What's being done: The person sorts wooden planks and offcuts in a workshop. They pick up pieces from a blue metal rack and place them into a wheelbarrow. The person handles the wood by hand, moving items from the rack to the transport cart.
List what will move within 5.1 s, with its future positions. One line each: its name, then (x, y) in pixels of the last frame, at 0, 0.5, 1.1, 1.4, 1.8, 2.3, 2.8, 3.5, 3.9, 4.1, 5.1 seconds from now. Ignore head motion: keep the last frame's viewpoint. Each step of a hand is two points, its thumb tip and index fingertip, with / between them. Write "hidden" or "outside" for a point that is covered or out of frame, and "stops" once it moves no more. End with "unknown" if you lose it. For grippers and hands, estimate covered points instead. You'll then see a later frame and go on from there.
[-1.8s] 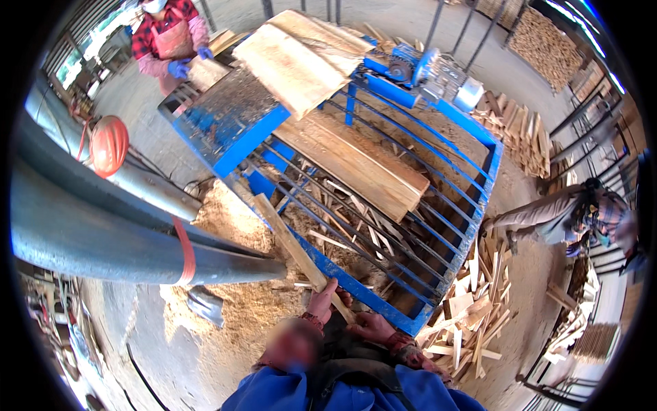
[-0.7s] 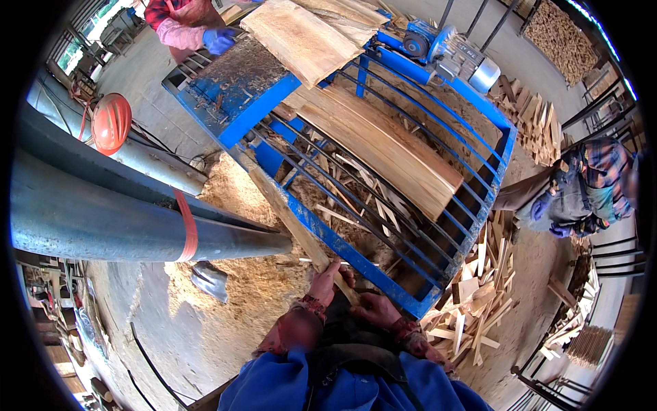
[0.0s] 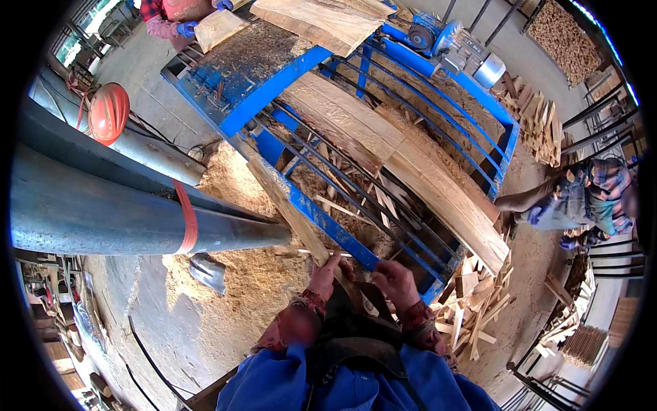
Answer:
thin pale wood strip: (306, 234) (299, 236) (300, 224) (312, 229) (313, 234) (309, 227) (309, 226) (305, 221) (307, 223) (307, 224) (304, 217)
rough bark-covered wood strip: hidden (351, 151) (350, 152) (346, 195) (323, 236) (317, 233) (320, 233) (318, 228) (319, 229) (320, 230) (318, 221)
long tan wood slat: hidden hidden hidden hidden hidden hidden hidden (322, 129) (322, 129) (322, 129) (349, 147)
left hand: (337, 252)/(342, 263) (330, 252)/(336, 263) (328, 244)/(338, 257) (327, 243)/(340, 252) (324, 246)/(347, 248) (339, 253)/(344, 255) (341, 250)/(344, 253) (340, 245)/(345, 249) (340, 243)/(343, 248) stops
right hand: (375, 275)/(378, 266) (407, 216)/(417, 204) (405, 181)/(402, 193) (406, 262)/(397, 269) (377, 310)/(376, 303) (422, 225)/(423, 218) (429, 236)/(432, 226) (364, 266)/(364, 256) (389, 213)/(393, 202) (387, 197)/(395, 183) (419, 198)/(413, 203)

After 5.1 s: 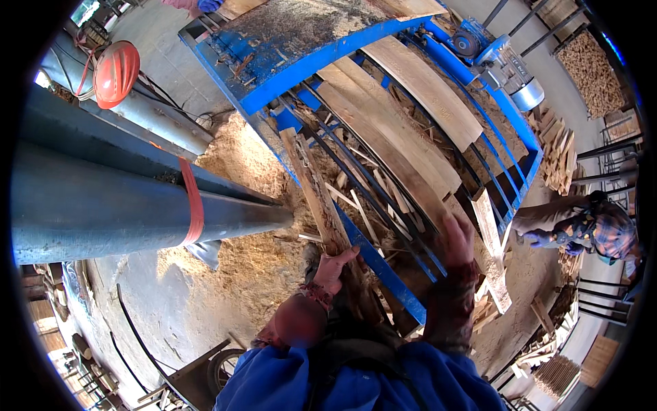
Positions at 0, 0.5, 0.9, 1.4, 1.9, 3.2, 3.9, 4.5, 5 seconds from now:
long tan wood slat: (388, 152) (333, 239) (328, 238) (320, 230) (315, 224) (317, 225) (324, 245) (319, 244) (322, 249)
reddish bark-edged wood slat: hidden hidden (326, 88) (326, 88) (375, 145) (327, 237) (317, 244) (309, 246) (305, 243)
left hand: (356, 248)/(355, 248) (328, 242)/(354, 246) (348, 253)/(353, 251) (351, 256)/(354, 256) (351, 256)/(352, 254) (334, 250)/(343, 250) (334, 254)/(350, 253) (330, 254)/(338, 252) (331, 256)/(339, 254)
right hand: (445, 215)/(437, 218) (386, 311)/(384, 305) (372, 321)/(384, 321) (399, 266)/(404, 255) (423, 209)/(439, 199) (384, 306)/(382, 297) (370, 334)/(376, 327) (368, 307)/(370, 298) (401, 256)/(419, 238)

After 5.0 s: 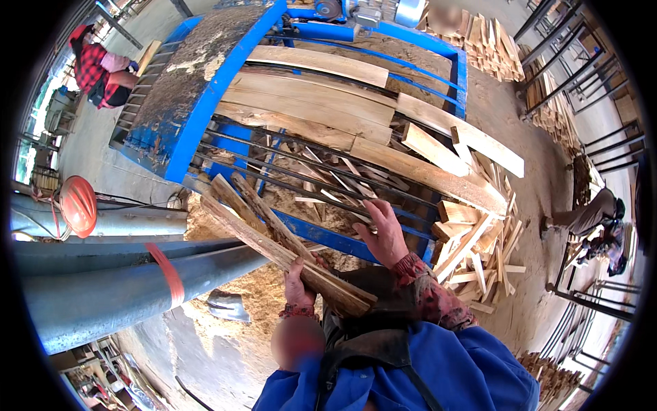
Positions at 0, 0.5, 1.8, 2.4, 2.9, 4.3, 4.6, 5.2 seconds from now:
reddish bark-edged wood slat: (282, 259) (280, 255) (273, 253) (274, 252) (274, 248) hidden hidden hidden
wavy-edged wood offcut: (287, 125) (275, 123) (274, 126) (260, 158) (267, 247) hidden hidden hidden
bundle of wood offcuts: hidden hidden hidden hidden hidden (271, 389) (295, 408) outside
left hand: (298, 259)/(309, 254) (304, 260)/(312, 255) (304, 263)/(311, 257) (305, 261)/(313, 254) (292, 261)/(309, 250) (308, 397)/(308, 387) (325, 401)/(329, 395) outside
right hand: (358, 227)/(365, 202) (349, 151)/(354, 139) (356, 145)/(368, 138) (395, 168)/(391, 177) (356, 291)/(357, 282) (355, 300)/(358, 293) (322, 300)/(325, 295) (330, 298)/(335, 293)

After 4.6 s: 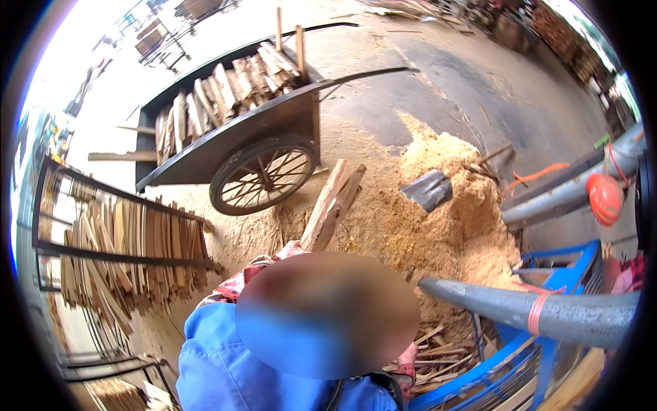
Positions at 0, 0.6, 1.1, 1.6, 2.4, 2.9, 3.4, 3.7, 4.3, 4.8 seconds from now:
bundle of wood offcuts: (326, 214) (238, 224) (172, 126) (187, 108) hidden hidden hidden hidden hidden hidden
orange-brown bark slab: hidden hidden hidden hidden hidden (519, 401) (519, 401) (519, 401) outside outside
left hand: (312, 260)/(307, 254) (254, 238)/(247, 239) (179, 129)/(177, 134) (238, 175)/(238, 179) (329, 265)/(327, 265) (364, 263)/(361, 261) (406, 280)/(404, 279) (405, 333)/(401, 330) (409, 341)/(405, 338) (406, 326)/(401, 322)
right hand: (394, 336)/(394, 339) (381, 329)/(381, 334) (348, 308)/(348, 313) (342, 315)/(341, 319) (359, 347)/(356, 349) (349, 333)/(344, 335) (385, 361)/(382, 359) (411, 395)/(409, 393) outside outside

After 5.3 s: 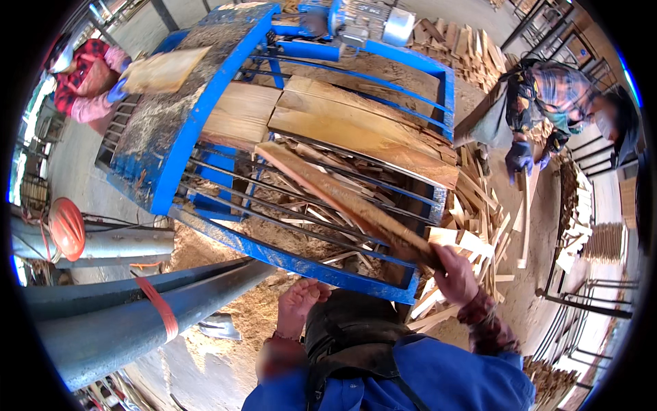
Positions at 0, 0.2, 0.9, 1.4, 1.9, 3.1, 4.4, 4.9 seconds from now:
orange-brown bark slab: (349, 203) (340, 228) (283, 268) (286, 261) (288, 268) (274, 275) (276, 261) (281, 264)
tapered dark-edged wood offcut: (364, 105) (364, 105) (386, 111) (416, 116) (422, 151) (264, 261) (263, 247) (273, 252)
brown bark-edged wood strip: hidden hidden hidden hidden hidden (265, 180) (268, 226) (284, 269)
left hand: (315, 291)/(316, 281) (303, 264)/(327, 252) (298, 261)/(300, 246) (303, 266)/(308, 250) (290, 264)/(301, 247) (291, 277)/(301, 260) (283, 270)/(299, 256) (288, 265)/(297, 259)
right hand: (439, 271)/(433, 243) (422, 304)/(420, 274) (443, 136)/(451, 128) (485, 139)/(493, 150) (477, 193)/(483, 200) (348, 280)/(351, 267) (358, 291)/(367, 291) (370, 332)/(384, 319)

